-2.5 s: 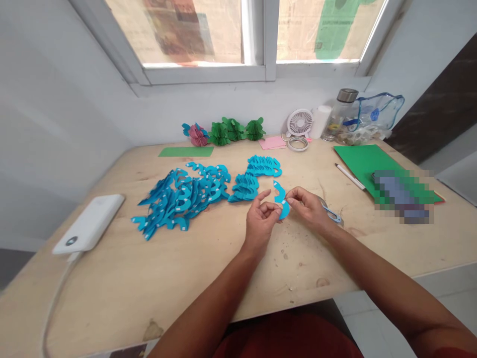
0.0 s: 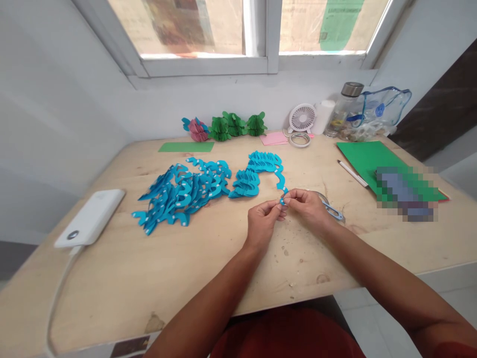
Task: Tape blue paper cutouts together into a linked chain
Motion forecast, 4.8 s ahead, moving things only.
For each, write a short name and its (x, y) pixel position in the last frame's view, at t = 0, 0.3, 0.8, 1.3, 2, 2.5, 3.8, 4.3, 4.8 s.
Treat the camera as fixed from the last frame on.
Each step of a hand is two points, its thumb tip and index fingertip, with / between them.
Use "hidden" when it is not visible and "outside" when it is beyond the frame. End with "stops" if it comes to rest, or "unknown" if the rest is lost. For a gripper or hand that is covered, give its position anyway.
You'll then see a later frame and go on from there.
blue paper cutout: (282, 189) (282, 188) (282, 188) (282, 187) (280, 188) (280, 189) (283, 192) (279, 195) (277, 197)
left hand: (284, 205)/(287, 206) (284, 205)/(286, 203) (285, 204)/(287, 203) (285, 204)/(287, 202) (279, 203)/(282, 206) (278, 203)/(281, 205) (287, 207)/(283, 213) (276, 200)/(271, 190) (278, 200)/(274, 194)
right hand: (283, 200)/(284, 203) (283, 201)/(284, 203) (283, 200)/(284, 202) (283, 201)/(285, 202) (285, 200)/(280, 205) (285, 200)/(280, 204) (287, 198)/(286, 205) (285, 201)/(289, 210) (279, 208)/(284, 213)

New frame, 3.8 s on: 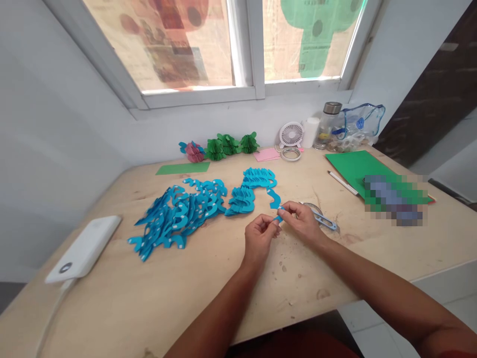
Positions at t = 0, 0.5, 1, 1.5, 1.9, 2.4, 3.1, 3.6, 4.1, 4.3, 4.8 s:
blue paper cutout: (276, 207) (272, 209) (271, 212) (270, 214) (273, 216) (268, 215) (272, 225) stops
left hand: (280, 221)/(278, 227) (269, 214)/(265, 205) (271, 214)/(268, 209) (271, 215)/(267, 207) (271, 218)/(267, 207) (273, 217)/(266, 205) (274, 216)/(270, 209) (273, 217)/(272, 218) stops
right hand: (280, 212)/(280, 219) (279, 215)/(283, 223) (273, 222)/(279, 227) (271, 226)/(279, 229) (269, 230)/(278, 231) (270, 230)/(277, 229) (280, 219)/(278, 222) (303, 196)/(300, 199) (307, 201)/(302, 202) stops

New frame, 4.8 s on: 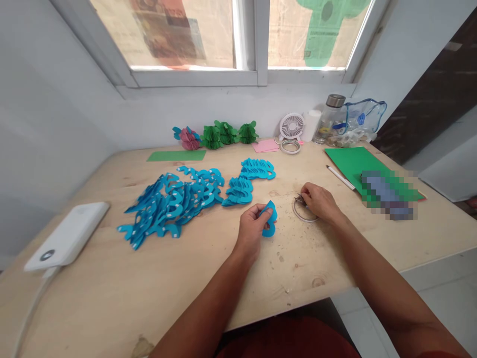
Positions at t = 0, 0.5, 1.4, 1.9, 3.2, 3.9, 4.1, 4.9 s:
right hand: (305, 194)/(303, 196) (304, 190)/(303, 192) (279, 210)/(278, 212) (278, 210)/(277, 212) stops

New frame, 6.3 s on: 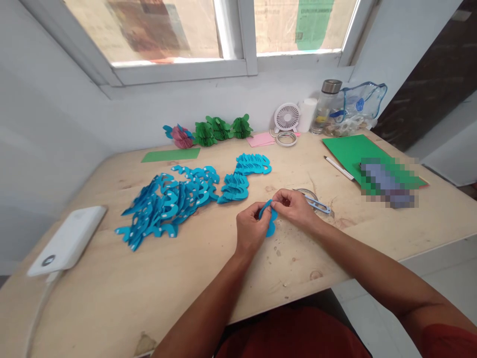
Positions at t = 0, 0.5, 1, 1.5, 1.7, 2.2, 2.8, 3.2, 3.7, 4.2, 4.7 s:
thin roll of white tape: (306, 199) (306, 199) (306, 199) (306, 199) (306, 199) (306, 199) (310, 204) (304, 199) (299, 194) (288, 196) (285, 192)
grey-blue thread snips: (317, 205) (317, 205) (317, 205) (317, 205) (317, 205) (308, 199) (316, 181) (345, 171) (322, 169) (312, 175) (308, 176)
left hand: (271, 209)/(273, 210) (271, 209)/(275, 210) (273, 205)/(273, 206) (270, 206)/(266, 198) (267, 207)/(262, 196) (263, 210)/(267, 202) (308, 222)/(310, 219) (301, 212)/(305, 212) (297, 212)/(298, 213) (296, 211)/(294, 215) (294, 206)/(277, 186)
right hand: (273, 205)/(273, 207) (274, 207)/(273, 208) (275, 201)/(274, 204) (297, 179)/(293, 183) (306, 187)/(306, 189) (305, 198)/(303, 195) (305, 184)/(309, 180) (333, 158)/(332, 162) (305, 178)/(301, 171) (293, 188)/(290, 175) (287, 191)/(285, 179)

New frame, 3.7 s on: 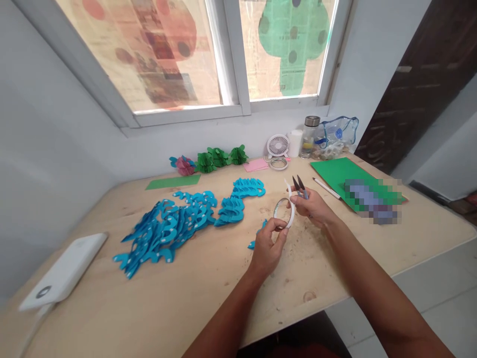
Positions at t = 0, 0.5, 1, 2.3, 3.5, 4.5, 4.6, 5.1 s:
thin roll of white tape: (284, 213) (274, 215) (271, 212) (266, 207) stops
grey-blue thread snips: (301, 190) (291, 196) (288, 197) (285, 199) (281, 201) stops
left hand: (286, 230)/(288, 231) (285, 229)/(284, 233) (283, 225)/(268, 207) (264, 214)/(268, 206) (269, 216)/(272, 210) (266, 216)/(266, 205) stops
right hand: (291, 199)/(289, 192) (280, 208)/(279, 196) (275, 211)/(275, 200) (285, 198)/(282, 210) (279, 204)/(280, 217) stops

